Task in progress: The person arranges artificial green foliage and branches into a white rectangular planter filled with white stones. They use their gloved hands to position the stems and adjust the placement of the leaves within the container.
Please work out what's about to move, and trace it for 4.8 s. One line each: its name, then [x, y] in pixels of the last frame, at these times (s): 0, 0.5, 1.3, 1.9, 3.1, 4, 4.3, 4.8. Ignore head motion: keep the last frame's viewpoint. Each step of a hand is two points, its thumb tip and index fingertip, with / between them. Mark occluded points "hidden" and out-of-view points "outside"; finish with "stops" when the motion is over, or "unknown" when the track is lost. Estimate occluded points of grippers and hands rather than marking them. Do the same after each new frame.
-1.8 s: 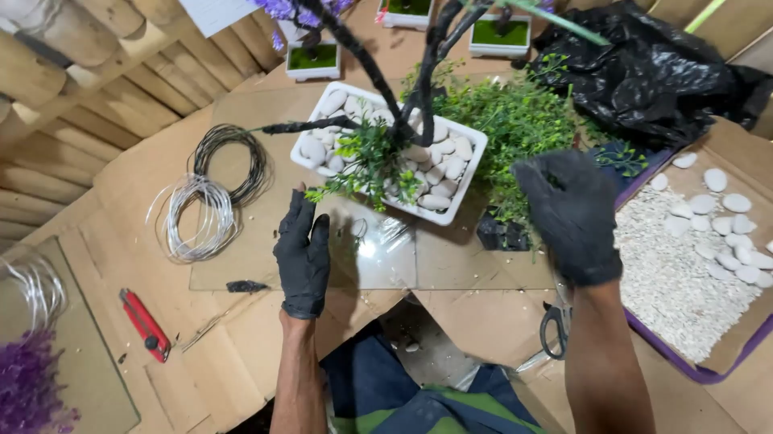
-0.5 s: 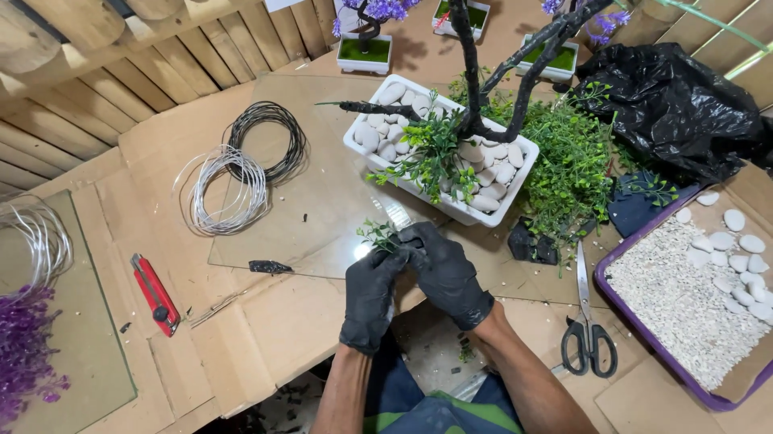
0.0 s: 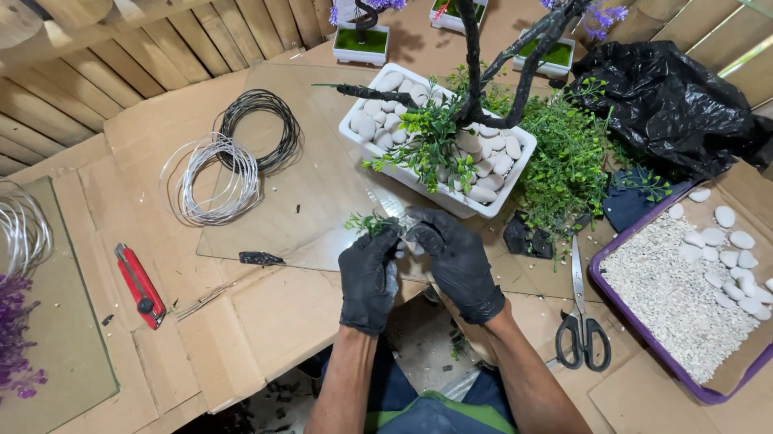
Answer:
green leafy sprig: [371, 225] [377, 160] [381, 160] [383, 162] [388, 162] [384, 156] [383, 153] [378, 155]
left hand: [394, 225]/[388, 222] [400, 165]/[394, 173] [398, 163]/[392, 162] [402, 168]/[399, 169] [408, 167]/[396, 165] [406, 152]/[397, 156] [406, 148]/[397, 152] [401, 162]/[396, 163]
right hand: [412, 225]/[409, 214] [436, 255]/[439, 238] [432, 253]/[435, 236] [434, 255]/[433, 237] [460, 173]/[457, 158] [450, 168]/[441, 145] [450, 165]/[442, 142] [450, 161]/[446, 140]

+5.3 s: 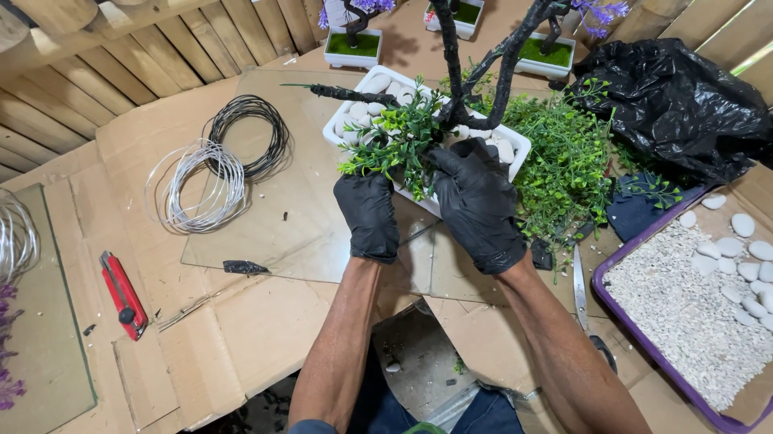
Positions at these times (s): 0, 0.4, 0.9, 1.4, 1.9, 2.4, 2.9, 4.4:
left hand: [387, 173]/[383, 175] [387, 170]/[385, 171] [389, 170]/[381, 171] [394, 165]/[381, 162] [388, 177]/[380, 175] [389, 169]/[381, 168] [386, 171]/[381, 168] [379, 164]/[377, 159]

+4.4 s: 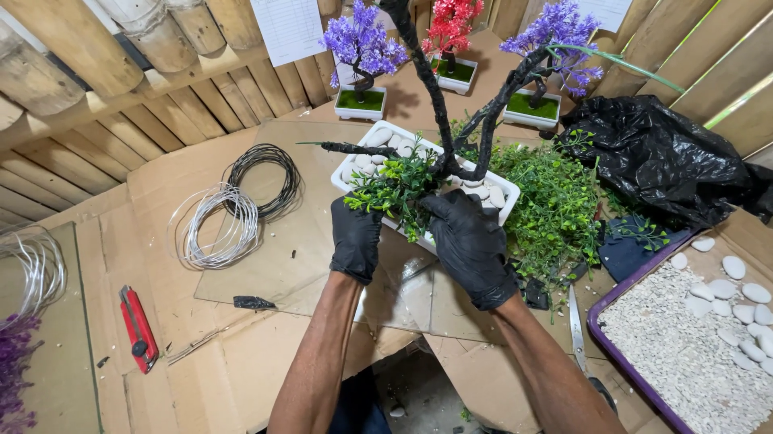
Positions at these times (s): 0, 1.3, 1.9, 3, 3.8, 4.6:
left hand: [382, 204]/[380, 200] [391, 217]/[391, 214] [391, 209]/[387, 211] [392, 220]/[387, 223] [386, 214]/[383, 215] [362, 233]/[354, 216]
right hand: [432, 219]/[425, 200] [431, 223]/[425, 206] [428, 223]/[423, 206] [427, 221]/[422, 207] [425, 218]/[422, 204] [491, 221]/[482, 205]

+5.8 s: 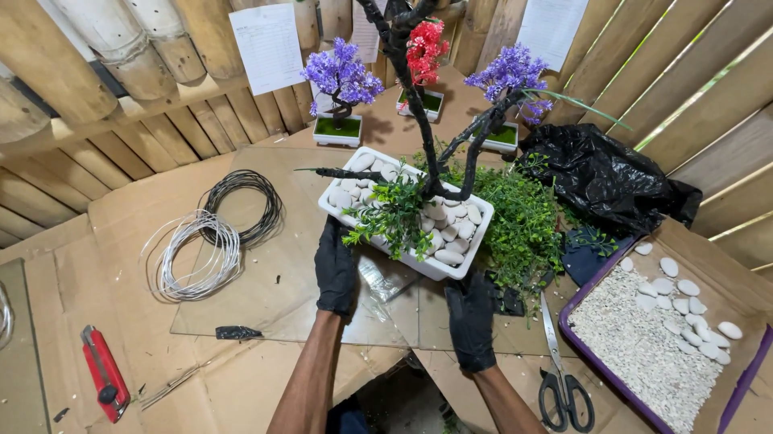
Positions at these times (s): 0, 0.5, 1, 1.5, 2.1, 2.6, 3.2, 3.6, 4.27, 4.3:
left hand: [341, 232]/[331, 211] [340, 233]/[329, 213] [347, 226]/[334, 212] [349, 228]/[335, 214] [351, 229]/[335, 214] [354, 231]/[335, 214] [382, 238]/[345, 208] [387, 248]/[370, 227] [373, 238]/[363, 217] [372, 233]/[361, 214]
right hand: [450, 285]/[458, 267] [451, 284]/[454, 266] [440, 283]/[452, 267] [441, 283]/[451, 269] [445, 282]/[452, 271] [448, 283]/[454, 271] [503, 241]/[512, 221] [484, 207]/[485, 194] [477, 220]/[483, 216] [476, 220]/[483, 217]

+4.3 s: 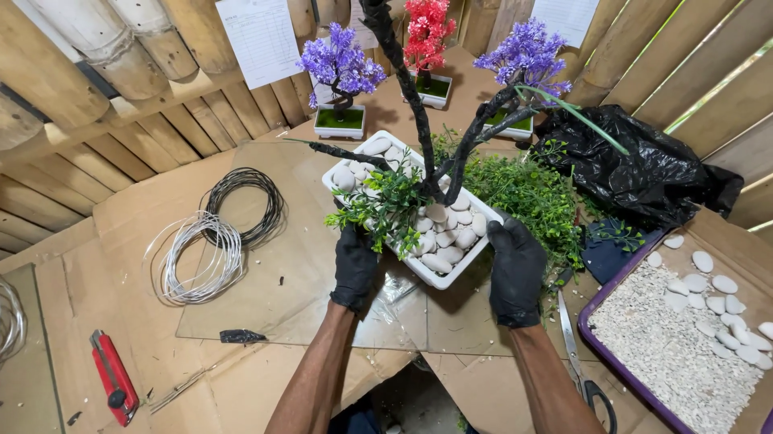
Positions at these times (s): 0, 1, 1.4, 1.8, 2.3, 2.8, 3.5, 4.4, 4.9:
left hand: [377, 232]/[365, 213] [363, 218]/[365, 201] [359, 221]/[360, 204] [378, 235]/[369, 210] [376, 237]/[371, 214] [366, 238]/[359, 220] [360, 243]/[364, 230] [365, 241]/[371, 228] [369, 243]/[373, 232]
right hand: [486, 219]/[494, 216] [463, 248]/[474, 244] [469, 255]/[480, 247] [464, 248]/[477, 240] [465, 249]/[476, 239] [469, 251]/[479, 239] [464, 254]/[476, 239] [465, 254]/[475, 241] [465, 262]/[476, 248]

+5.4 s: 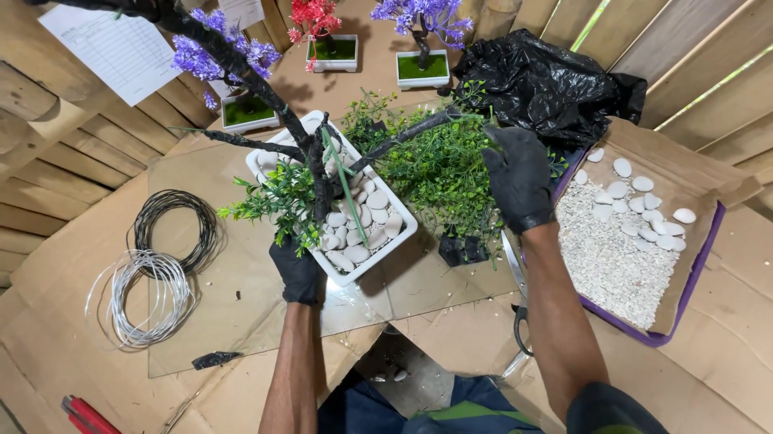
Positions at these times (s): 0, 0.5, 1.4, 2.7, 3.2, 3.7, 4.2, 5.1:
green sprig with yellowish tips: hidden hidden hidden [478, 215] [445, 255] [436, 260] [441, 254] [496, 230]
left hand: [291, 226]/[304, 226] [308, 231]/[316, 221] [303, 227]/[312, 221] [325, 319]/[338, 305] [446, 281]/[452, 281] [432, 278]/[431, 275] [427, 278]/[436, 280] [419, 284]/[431, 289]
right hand: [480, 148]/[485, 129] [484, 166]/[483, 159] [500, 174]/[495, 164] [511, 225]/[509, 215] [457, 296]/[454, 285] [461, 270]/[461, 262] [430, 254]/[437, 248] [463, 227]/[487, 222]

